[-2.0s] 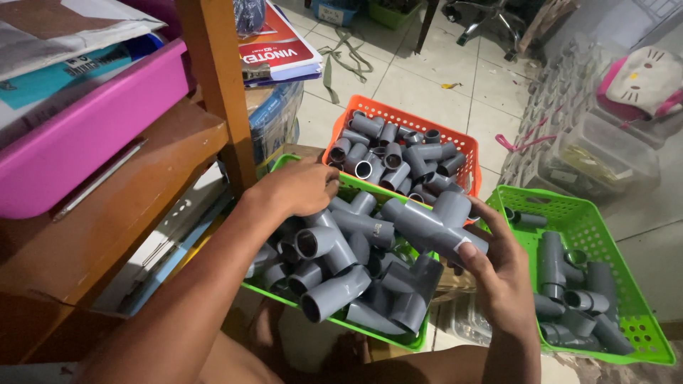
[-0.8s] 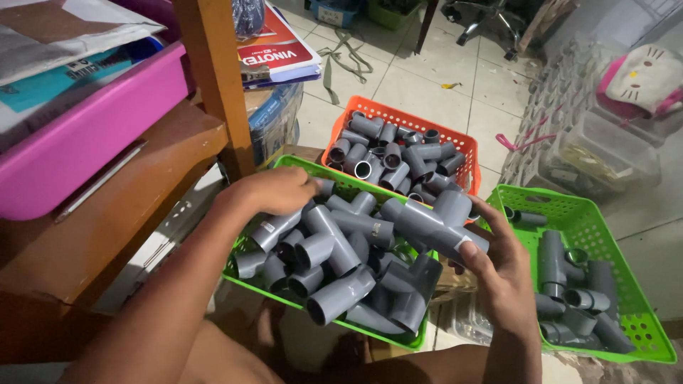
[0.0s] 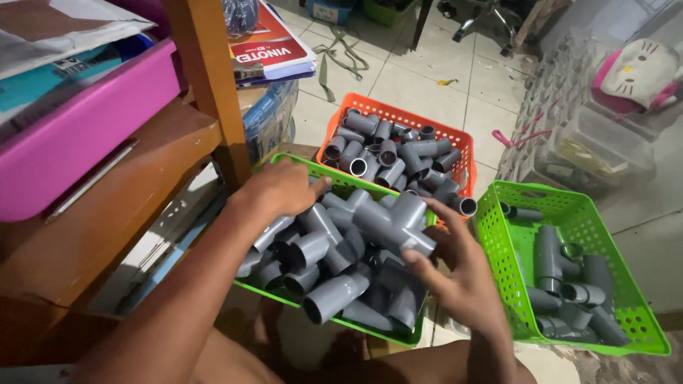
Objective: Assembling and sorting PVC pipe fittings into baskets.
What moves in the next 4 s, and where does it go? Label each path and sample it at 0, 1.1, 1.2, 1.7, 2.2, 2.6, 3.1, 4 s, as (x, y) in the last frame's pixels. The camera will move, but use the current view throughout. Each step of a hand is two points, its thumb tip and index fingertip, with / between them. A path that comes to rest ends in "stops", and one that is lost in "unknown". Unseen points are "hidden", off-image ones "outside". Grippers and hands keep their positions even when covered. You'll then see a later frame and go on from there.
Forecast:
gray PVC tee with white sticker: (393, 224) (357, 231) stops
gray PVC tee with white sticker: (281, 221) (272, 237) (272, 237) (272, 237) (272, 237) (272, 237) (272, 237) hidden
gray PVC tee fitting: (596, 283) (599, 283) (599, 284) (581, 281) (584, 282) (613, 284) (610, 246) (384, 214)
short gray PVC pipe: hidden hidden hidden hidden hidden (598, 251) (589, 218) (431, 248)
short gray PVC pipe: hidden hidden hidden hidden hidden (609, 274) (642, 226) (406, 185)
short gray PVC pipe: hidden hidden hidden hidden hidden hidden (625, 285) (334, 181)
left hand: (332, 181)/(302, 176) (352, 189)/(344, 191) (352, 188)/(343, 192) (353, 190)/(344, 194) (354, 190)/(344, 195) (354, 188)/(346, 193) (355, 174)/(354, 163) (361, 163)/(346, 178)
right hand: (407, 253)/(422, 202) (586, 282)/(609, 277) (583, 279)/(614, 276) (568, 281)/(587, 284) (574, 271)/(587, 258) (607, 262)/(600, 273) (666, 218)/(589, 231) (438, 232)/(397, 204)

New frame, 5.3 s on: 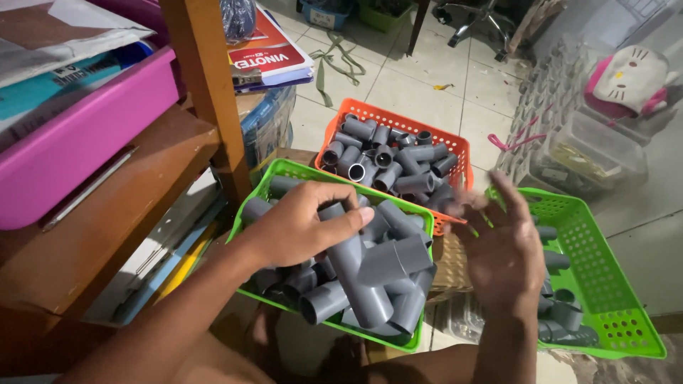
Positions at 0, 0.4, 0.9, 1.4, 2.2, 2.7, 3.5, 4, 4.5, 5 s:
gray PVC tee fitting: (361, 272) (358, 282) (364, 279) (415, 247) (445, 249) (391, 298) hidden hidden hidden (315, 162)
short gray PVC pipe: (411, 254) (419, 266) (393, 170) hidden hidden hidden hidden hidden hidden hidden
short gray PVC pipe: (334, 221) (338, 230) (338, 227) (350, 230) (382, 180) stops
left hand: (370, 213)/(350, 231) (372, 224)/(343, 240) (372, 219)/(346, 237) (375, 199)/(339, 213) (295, 131)/(322, 125) (309, 138)/(334, 140) (330, 146)/(348, 151) (293, 123)/(308, 121) (296, 139)/(303, 133) (275, 122)/(292, 140)
right hand: (518, 229)/(489, 176) (442, 272)/(426, 249) (451, 264)/(440, 201) (439, 259)/(434, 207) (470, 246)/(457, 220) (449, 266)/(440, 241) unknown

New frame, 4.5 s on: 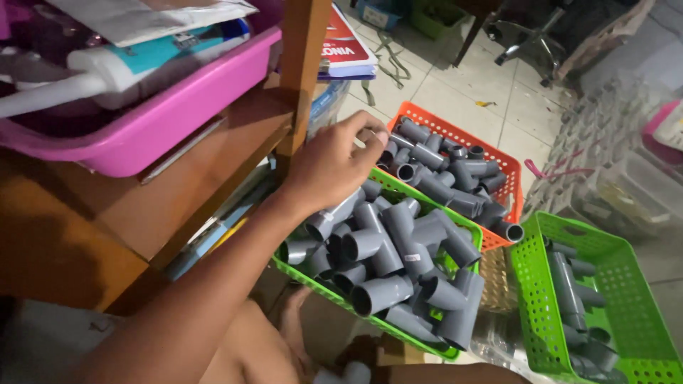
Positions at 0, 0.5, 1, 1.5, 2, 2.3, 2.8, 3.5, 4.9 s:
gray PVC tee fitting: hidden (393, 163) (374, 177) (444, 186) stops
gray PVC tee fitting: (568, 288) (568, 288) (568, 288) (568, 288) (569, 280) (572, 276) (620, 265) (462, 199) (455, 220)
short gray PVC pipe: hidden hidden hidden hidden hidden hidden (634, 302) (502, 230) (527, 251)
short gray PVC pipe: hidden hidden hidden hidden hidden hidden hidden (487, 158) (468, 172)
short gray PVC pipe: hidden hidden hidden hidden hidden hidden (604, 237) (407, 175) (394, 199)
left hand: (384, 137)/(386, 131) (364, 117)/(367, 135) (370, 151)/(364, 157) (449, 223)/(451, 213) (445, 215)/(448, 211) (435, 194)/(441, 191) (443, 199)/(448, 195) (445, 181)/(444, 161) (443, 206)/(421, 205)

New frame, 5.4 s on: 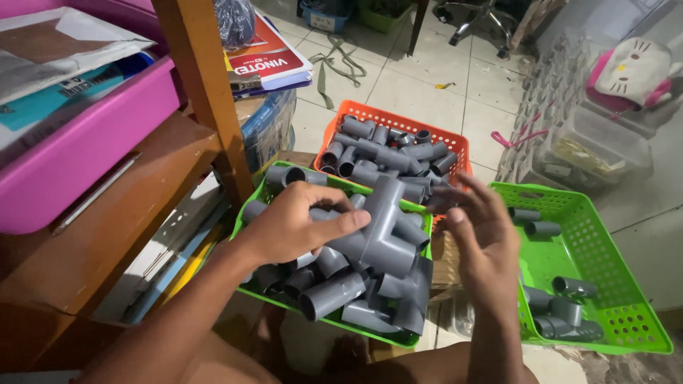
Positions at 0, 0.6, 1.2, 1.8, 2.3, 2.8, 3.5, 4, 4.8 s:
gray PVC tee fitting: (374, 241) (379, 292) (379, 299) (390, 282) (417, 274) (418, 242) (403, 252) (393, 269) (392, 263)
short gray PVC pipe: (387, 196) (412, 243) (389, 158) stops
short gray PVC pipe: (324, 221) (337, 253) (337, 260) (349, 242) (369, 149) (351, 138) stops
left hand: (365, 219)/(352, 231) (377, 257)/(349, 270) (377, 261)/(347, 274) (373, 212)/(338, 233) (335, 138)/(343, 118) (308, 136)/(321, 130) (332, 162)/(346, 164) (335, 166)/(350, 167) (357, 196)/(364, 197)
right hand: (451, 212)/(459, 176) (430, 238)/(414, 221) (420, 239)/(403, 206) (393, 272)/(385, 248) (429, 267)/(419, 245) (434, 251)/(436, 224) (432, 260)/(431, 224) (429, 287)/(411, 258) (545, 237)/(549, 223)

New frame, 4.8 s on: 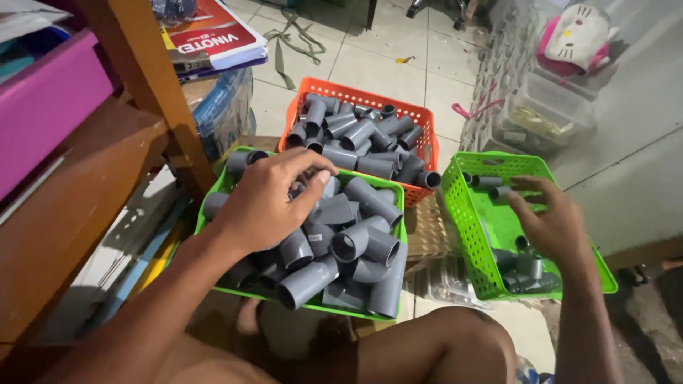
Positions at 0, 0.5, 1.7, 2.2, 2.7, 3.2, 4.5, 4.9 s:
gray PVC tee fitting: (525, 266) (525, 266) (525, 266) (516, 259) (518, 256) (501, 225) (281, 145) (285, 161)
short gray PVC pipe: hidden hidden hidden hidden hidden (537, 230) (365, 167) (368, 114)
short gray PVC pipe: hidden hidden hidden hidden hidden (506, 196) (316, 103) (321, 121)
short gray PVC pipe: hidden hidden hidden hidden hidden (498, 252) (273, 220) (245, 220)
short gray PVC pipe: (527, 244) (525, 248) (491, 207) stops
left hand: (323, 174)/(330, 175) (313, 169)/(319, 170) (259, 133)/(261, 122) (249, 150)/(252, 160) (265, 150)/(254, 180) (253, 133)/(259, 148) (307, 143)/(307, 169) (298, 157)/(309, 168)
right hand: (507, 198)/(509, 185) (507, 269)/(515, 242) (516, 276)/(506, 244) (513, 254)/(507, 252) (506, 251)/(497, 245) (534, 234)/(528, 221) (358, 178)/(358, 151) (406, 175)/(441, 120)

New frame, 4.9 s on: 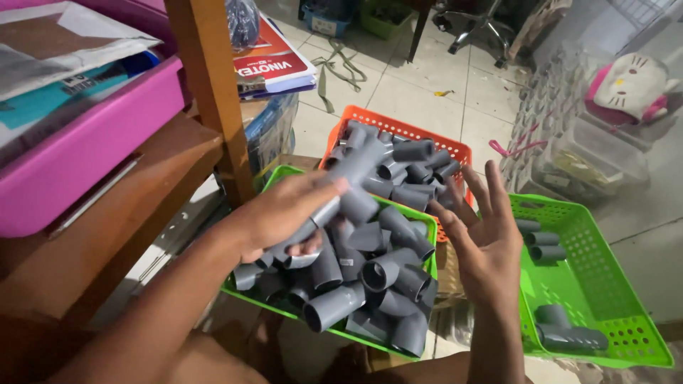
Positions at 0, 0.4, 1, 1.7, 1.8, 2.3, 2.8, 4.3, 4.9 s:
gray PVC tee fitting: (341, 194) (374, 267) (371, 203) (320, 142) (312, 134) (325, 203) (326, 203) stops
short gray PVC pipe: (368, 155) (428, 245) (397, 165) hidden hidden hidden hidden hidden hidden
short gray PVC pipe: (290, 241) (296, 289) (329, 266) (442, 225) (438, 180) (444, 188) stops
gray PVC tee with pipe inserted: (563, 333) (563, 333) (563, 333) (563, 333) (563, 333) (563, 333) (563, 333) (560, 326) (560, 302)
left hand: (344, 186)/(351, 197) (377, 264)/(374, 239) (362, 201)/(372, 209) (321, 158)/(320, 140) (313, 155)/(308, 128) (320, 221)/(327, 185) (318, 206)/(311, 191) (329, 198)/(327, 176) (331, 191)/(334, 169)
right hand: (446, 215)/(485, 164) (429, 240)/(413, 233) (432, 240)/(434, 221) (445, 236)/(467, 216) (459, 226)/(509, 186) (508, 223)/(544, 191) (538, 306)/(546, 284) (553, 328)/(553, 293) (559, 321)/(561, 298)

